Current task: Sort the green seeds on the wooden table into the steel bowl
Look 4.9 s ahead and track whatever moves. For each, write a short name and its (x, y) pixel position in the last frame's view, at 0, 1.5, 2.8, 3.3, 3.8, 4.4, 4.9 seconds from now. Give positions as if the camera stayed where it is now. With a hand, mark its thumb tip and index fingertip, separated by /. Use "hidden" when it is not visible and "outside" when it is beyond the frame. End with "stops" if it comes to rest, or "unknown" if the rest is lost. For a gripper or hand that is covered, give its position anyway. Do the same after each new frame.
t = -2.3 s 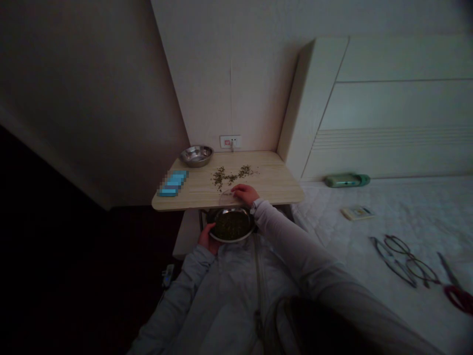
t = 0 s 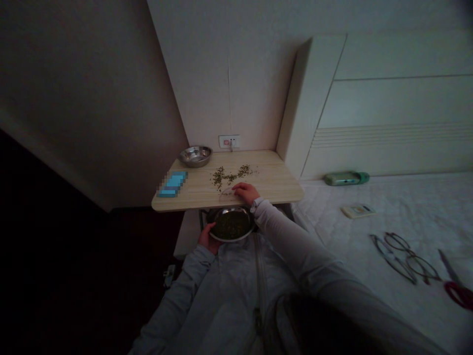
clear plastic lid: (228, 193) (234, 186) stops
right hand: (237, 192)/(232, 191) (241, 184)/(239, 182) (246, 180)/(243, 180) stops

